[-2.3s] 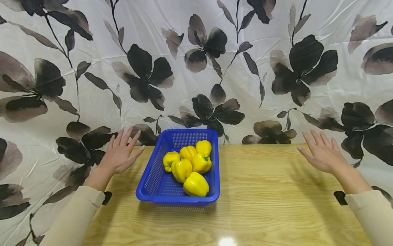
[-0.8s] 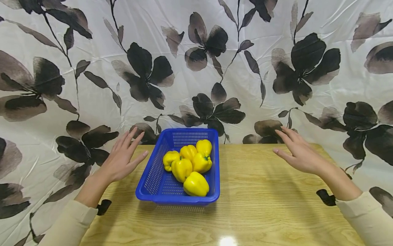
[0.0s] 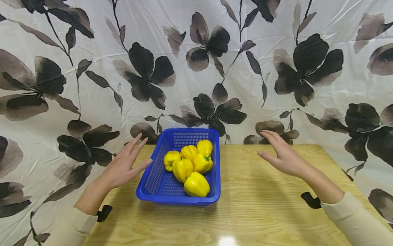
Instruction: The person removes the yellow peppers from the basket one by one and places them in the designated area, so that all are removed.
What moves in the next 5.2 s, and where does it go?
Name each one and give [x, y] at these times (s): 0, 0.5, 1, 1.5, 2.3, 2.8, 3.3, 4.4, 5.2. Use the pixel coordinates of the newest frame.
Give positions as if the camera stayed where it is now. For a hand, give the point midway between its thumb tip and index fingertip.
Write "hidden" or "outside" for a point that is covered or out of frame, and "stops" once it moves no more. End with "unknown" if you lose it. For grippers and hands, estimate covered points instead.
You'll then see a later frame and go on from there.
yellow bell pepper: [196, 185] [196, 185] [196, 185] [196, 185] [196, 185] [196, 185] [196, 184] [193, 184] [189, 174]
left hand: [144, 149] [147, 154] [150, 160] [153, 163] unknown
right hand: [252, 142] [241, 145] [227, 150] [213, 157] [199, 167] [191, 173] [188, 178] [186, 183] [185, 167]

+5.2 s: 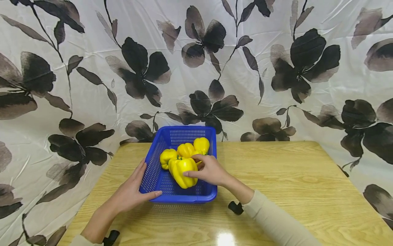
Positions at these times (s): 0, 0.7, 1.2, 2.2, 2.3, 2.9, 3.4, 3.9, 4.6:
yellow bell pepper: [185, 173] [189, 167] [204, 157] [226, 147] [227, 146] [232, 144] [233, 144] [233, 144] [230, 147]
right hand: [181, 166] [188, 158] [201, 150] [223, 141] [225, 140] [230, 138] [230, 139] [230, 139] [228, 141]

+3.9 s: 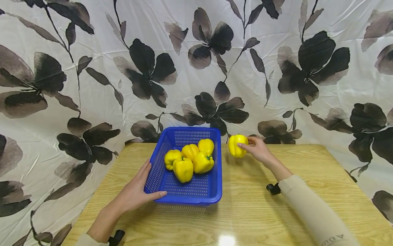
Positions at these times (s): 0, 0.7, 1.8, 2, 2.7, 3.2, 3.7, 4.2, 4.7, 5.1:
right hand: [235, 141] [233, 143] [234, 143] [235, 143] [239, 144] [235, 146] [222, 150] [210, 153] [198, 157] [197, 159]

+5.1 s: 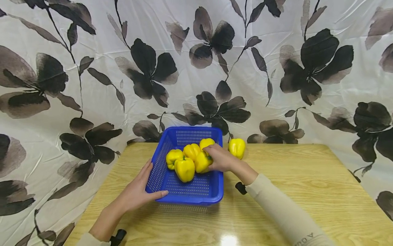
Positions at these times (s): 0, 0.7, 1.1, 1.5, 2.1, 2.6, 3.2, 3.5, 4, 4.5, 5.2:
yellow bell pepper: [203, 163] [198, 164] [194, 166] [192, 165] [192, 161] [194, 157] [214, 146] [224, 145] [235, 145] [247, 142] [255, 144]
right hand: [199, 159] [190, 162] [186, 163] [187, 162] [188, 153] [192, 150] [212, 140] [221, 139] [232, 138] [243, 137] [251, 138]

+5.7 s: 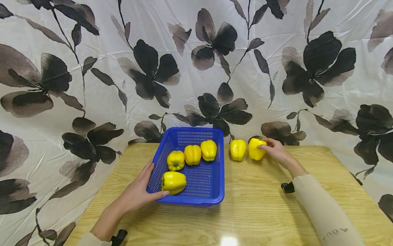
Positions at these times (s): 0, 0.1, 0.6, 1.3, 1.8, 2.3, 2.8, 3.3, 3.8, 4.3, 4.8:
right hand: [253, 142] [253, 143] [253, 142] [254, 141] [255, 141] [264, 141] [265, 141] [261, 143] [257, 145] [250, 146] [236, 147]

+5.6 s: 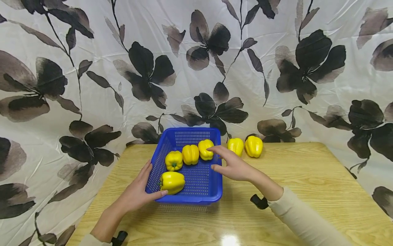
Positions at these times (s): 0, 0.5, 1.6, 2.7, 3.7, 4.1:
yellow bell pepper: [173, 182] [173, 182] [172, 182] [170, 183] [169, 163] [169, 164]
right hand: [203, 157] [186, 167] [168, 173] [166, 179] [170, 158] [171, 158]

